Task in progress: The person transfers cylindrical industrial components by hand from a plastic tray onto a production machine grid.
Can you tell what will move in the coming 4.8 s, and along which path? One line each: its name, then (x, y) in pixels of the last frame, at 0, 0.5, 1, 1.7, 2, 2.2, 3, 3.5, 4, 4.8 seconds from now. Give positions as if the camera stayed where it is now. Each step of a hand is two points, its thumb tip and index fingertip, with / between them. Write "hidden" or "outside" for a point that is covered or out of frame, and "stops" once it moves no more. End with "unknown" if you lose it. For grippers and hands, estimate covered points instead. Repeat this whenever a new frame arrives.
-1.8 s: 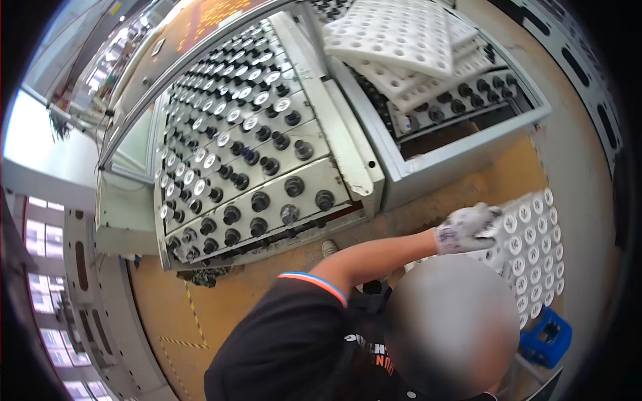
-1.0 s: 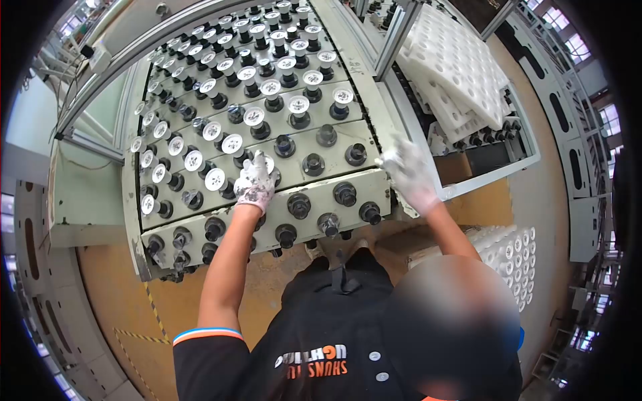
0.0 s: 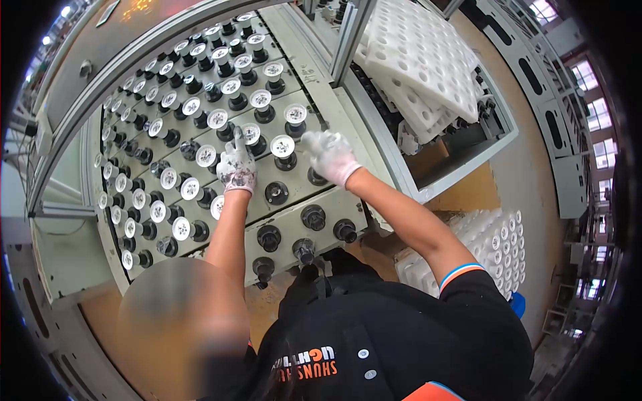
white cylindrical lamp component: hidden hidden (504, 247) (493, 240) (518, 245) (418, 241) (175, 210) (175, 210) (175, 210) hidden
white cylindrical lamp component: hidden hidden (505, 261) (496, 253) (514, 258) (426, 253) (210, 233) (206, 230) (206, 230) hidden
white cylindrical lamp component: hidden hidden (510, 299) (497, 294) (496, 293) (497, 300) (267, 162) (265, 164) (265, 164) hidden
white cylindrical lamp component: hidden hidden (512, 310) (501, 303) (504, 303) (507, 303) (312, 145) (312, 145) (312, 145) hidden
left hand: (246, 152)/(235, 128) (243, 165)/(236, 153) (473, 243)/(479, 229) (490, 258)/(502, 255) (506, 264)/(517, 252) (430, 252)/(427, 231) (219, 238)/(205, 222) (234, 214)/(207, 192) (262, 190)/(255, 162) (383, 215)/(381, 196)
right hand: (308, 153)/(309, 139) (300, 172)/(311, 156) (497, 279)/(502, 276) (489, 297)/(499, 288) (494, 294)/(505, 286) (502, 292)/(512, 291) (263, 177)/(264, 153) (269, 175)/(272, 145) (283, 183)/(283, 182) (488, 260)/(488, 254)

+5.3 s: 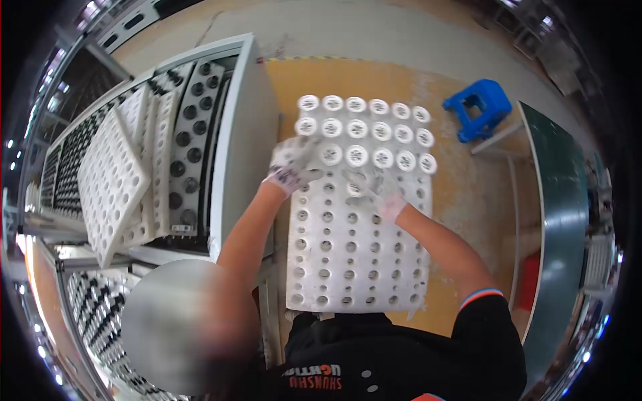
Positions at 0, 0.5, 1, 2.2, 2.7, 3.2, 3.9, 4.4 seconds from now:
white cylindrical lamp component: (304, 152) (291, 156) (210, 392) outside outside outside hidden hidden
white cylindrical lamp component: (331, 154) (313, 156) (216, 388) outside outside outside hidden hidden
white cylindrical lamp component: (356, 186) (357, 185) (335, 194) outside outside outside hidden hidden
white cylindrical lamp component: (380, 187) (379, 183) (351, 173) (179, 386) (179, 386) (179, 386) hidden hidden
left hand: (322, 175)/(318, 138) (325, 180)/(310, 148) (213, 388)/(203, 387) outside outside outside outside/(175, 400) (359, 209)/(356, 175)
right hand: (370, 171)/(356, 161) (357, 191)/(352, 166) (328, 193)/(324, 168) outside (178, 388)/(172, 387) (190, 388)/(189, 384) (269, 312)/(265, 310) (415, 164)/(403, 147)

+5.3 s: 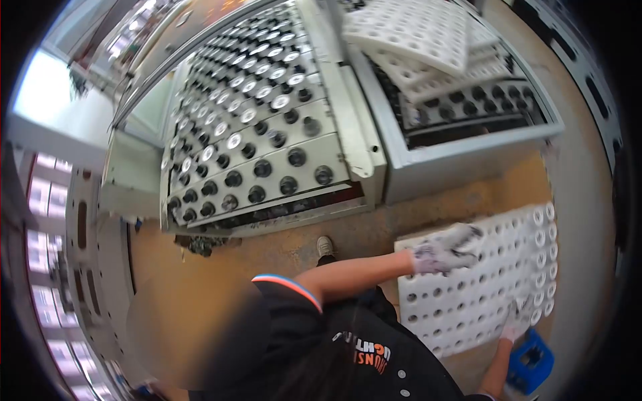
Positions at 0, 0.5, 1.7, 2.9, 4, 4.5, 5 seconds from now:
white cylindrical lamp component: (465, 237) (184, 210) (157, 198) hidden hidden hidden hidden
white cylindrical lamp component: (463, 256) (196, 219) (169, 209) hidden hidden hidden hidden
white cylindrical lamp component: (517, 306) (504, 269) (306, 113) hidden hidden hidden hidden
white cylindrical lamp component: (522, 317) (513, 272) (292, 100) hidden hidden hidden hidden
white cylindrical lamp component: hidden hidden hidden hidden (539, 220) (472, 189) (173, 172)
white cylindrical lamp component: hidden hidden hidden hidden (540, 239) (476, 203) (189, 174)
white cylindrical lamp component: hidden hidden hidden hidden (538, 296) (538, 287) (470, 210)
white cylindrical lamp component: hidden hidden hidden hidden (531, 314) (540, 304) (500, 204)
left hand: (468, 263)/(476, 237) (184, 206)/(179, 207) (163, 197)/(152, 199) (186, 167)/(179, 156) (532, 247)/(549, 240) (481, 214)/(479, 190) (191, 162)/(182, 161)
right hand: (516, 304)/(533, 294) (507, 260)/(526, 258) (306, 121)/(305, 105) (289, 146)/(293, 133) (529, 296)/(543, 291) (533, 297)/(548, 288) (474, 198)/(491, 191)

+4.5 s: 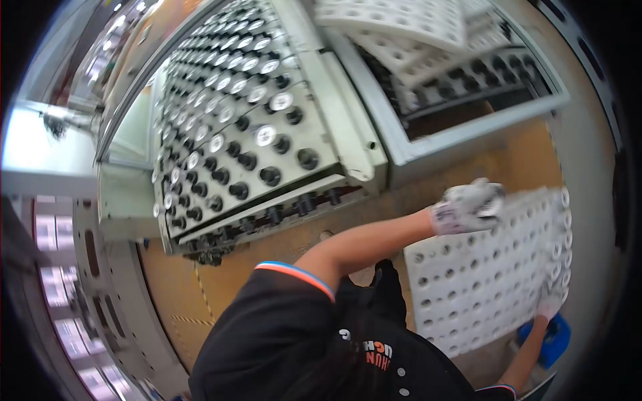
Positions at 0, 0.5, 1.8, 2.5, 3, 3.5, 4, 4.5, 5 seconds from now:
white cylindrical lamp component: (487, 195) (164, 201) (167, 175) hidden hidden hidden hidden hidden hidden
white cylindrical lamp component: (492, 211) (178, 202) (180, 183) hidden hidden hidden hidden hidden hidden
white cylindrical lamp component: (553, 276) (482, 215) (243, 133) (274, 125) hidden hidden hidden hidden hidden
white cylindrical lamp component: (555, 291) (516, 199) (281, 99) (281, 99) hidden hidden hidden hidden hidden
white cylindrical lamp component: (557, 252) (557, 252) (557, 252) (557, 252) (557, 252) (557, 252) (548, 252) (551, 257) (350, 177)
white cylindrical lamp component: (556, 271) (556, 271) (556, 271) (556, 271) (556, 271) (551, 271) (546, 272) (557, 268) (378, 162)
white cylindrical lamp component: (566, 200) (566, 200) (566, 200) (566, 200) (566, 200) (566, 200) (566, 201) (440, 205) (160, 226)
white cylindrical lamp component: (567, 221) (567, 221) (567, 221) (567, 221) (567, 221) (567, 221) (567, 223) (447, 220) (174, 230)
left hand: (497, 223)/(494, 194) (179, 189)/(170, 189) (215, 157)/(198, 136) (221, 152)/(209, 136) (244, 150)/(242, 136) (556, 225)/(571, 209) (562, 229)/(574, 222) (456, 232)/(455, 204) (160, 218)/(156, 220)
right hand: (548, 285)/(563, 275) (488, 200)/(506, 191) (241, 144)/(241, 115) (285, 132)/(290, 133) (420, 169)/(419, 166) (530, 267)/(531, 257) (538, 256)/(551, 251) (548, 250)/(562, 236) (348, 175)/(360, 152)

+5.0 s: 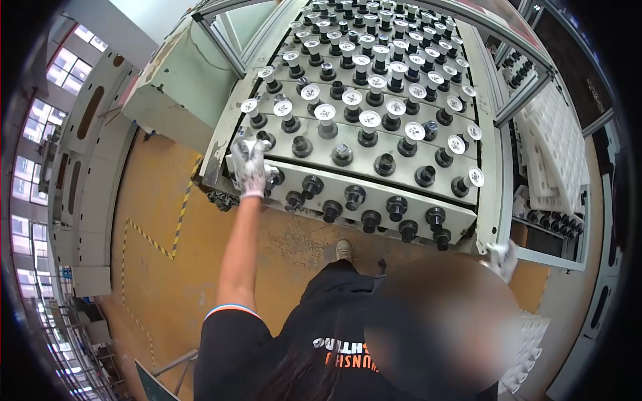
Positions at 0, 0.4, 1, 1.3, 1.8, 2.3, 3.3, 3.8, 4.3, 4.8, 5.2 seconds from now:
white cylindrical lamp component: (495, 253) (438, 173) (434, 166) (435, 164) (435, 164) hidden hidden hidden hidden hidden hidden
white cylindrical lamp component: (505, 251) (474, 176) (474, 176) (474, 176) (474, 176) hidden hidden hidden hidden hidden hidden
white cylindrical lamp component: (246, 150) (256, 128) (257, 128) (257, 128) (257, 128) hidden hidden hidden hidden hidden hidden
white cylindrical lamp component: (266, 170) (257, 139) (282, 127) (300, 128) (325, 113) hidden hidden hidden hidden hidden hidden
white cylindrical lamp component: (537, 356) (537, 356) (537, 356) (537, 356) (537, 356) (537, 356) (536, 352) (536, 335) (303, 219) (223, 148) (231, 144)
white cylindrical lamp component: (530, 368) (530, 368) (530, 368) (530, 368) (530, 368) (530, 368) (530, 366) (535, 346) (322, 248) (234, 162) (234, 158)
white cylindrical lamp component: (523, 380) (523, 380) (523, 380) (523, 380) (523, 380) (523, 380) (517, 373) (517, 373) (508, 336) (463, 239) (458, 203)
white cylindrical lamp component: (515, 391) (515, 391) (515, 391) (515, 391) (515, 391) (515, 391) (512, 384) (519, 379) (515, 339) (478, 234) (473, 205)
left hand: (259, 143)/(244, 139) (266, 131)/(254, 122) (289, 113)/(273, 95) (313, 126)/(309, 104) (316, 124)/(311, 106) (376, 137)/(374, 121) (525, 368)/(533, 364) (531, 352)/(543, 335) (310, 218)/(294, 210) (238, 145)/(227, 142) (242, 145)/(231, 131)
right hand: (494, 250)/(508, 240) (433, 174)/(444, 154) (420, 174)/(434, 151) (417, 167)/(430, 143) (364, 151)/(374, 147) (514, 299)/(515, 295) (514, 371)/(520, 371) (516, 372)/(525, 370) (537, 342)/(538, 343) (468, 235)/(488, 219) (453, 200)/(470, 189)

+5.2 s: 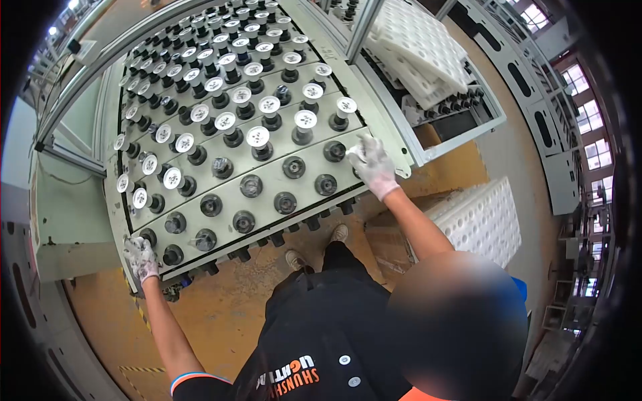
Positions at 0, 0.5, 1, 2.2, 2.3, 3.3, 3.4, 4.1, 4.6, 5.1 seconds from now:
white foam tray with holes: (476, 226) (476, 226) (476, 226) (479, 241) (485, 241) (421, 33) stops
white cylindrical lamp component: (146, 257) (180, 222) (195, 192) hidden hidden hidden hidden hidden hidden hidden
white cylindrical lamp component: (356, 155) (339, 147) (340, 140) hidden hidden hidden hidden hidden hidden hidden
white cylindrical lamp component: (371, 147) (344, 103) (344, 103) hidden hidden hidden hidden hidden hidden hidden
white cylindrical lamp component: hidden hidden hidden hidden hidden (451, 233) (451, 233) (441, 228) (335, 221) (145, 226)
white cylindrical lamp component: hidden hidden hidden hidden hidden (455, 250) (455, 250) (450, 246) (355, 231) (156, 236)
white cylindrical lamp component: hidden hidden hidden hidden hidden (470, 289) (470, 289) (459, 290) (461, 292) (393, 244)
white cylindrical lamp component: hidden hidden hidden hidden hidden (476, 299) (476, 299) (463, 301) (467, 301) (399, 227)
left hand: (144, 241)/(127, 235) (173, 207)/(158, 206) (209, 186)/(196, 162) (436, 264)/(433, 260) (443, 268)/(438, 269) (446, 118)/(446, 107) (441, 195)/(444, 186) (445, 255)/(458, 247) (355, 231)/(341, 212) (158, 228)/(144, 217)
right hand: (350, 156)/(359, 136) (332, 158)/(338, 126) (284, 149)/(277, 141) (465, 297)/(465, 298) (470, 300)/(471, 299) (465, 297)/(473, 291) (462, 305)/(473, 299) (447, 296)/(461, 283) (453, 280)/(469, 274) (392, 231)/(403, 212)

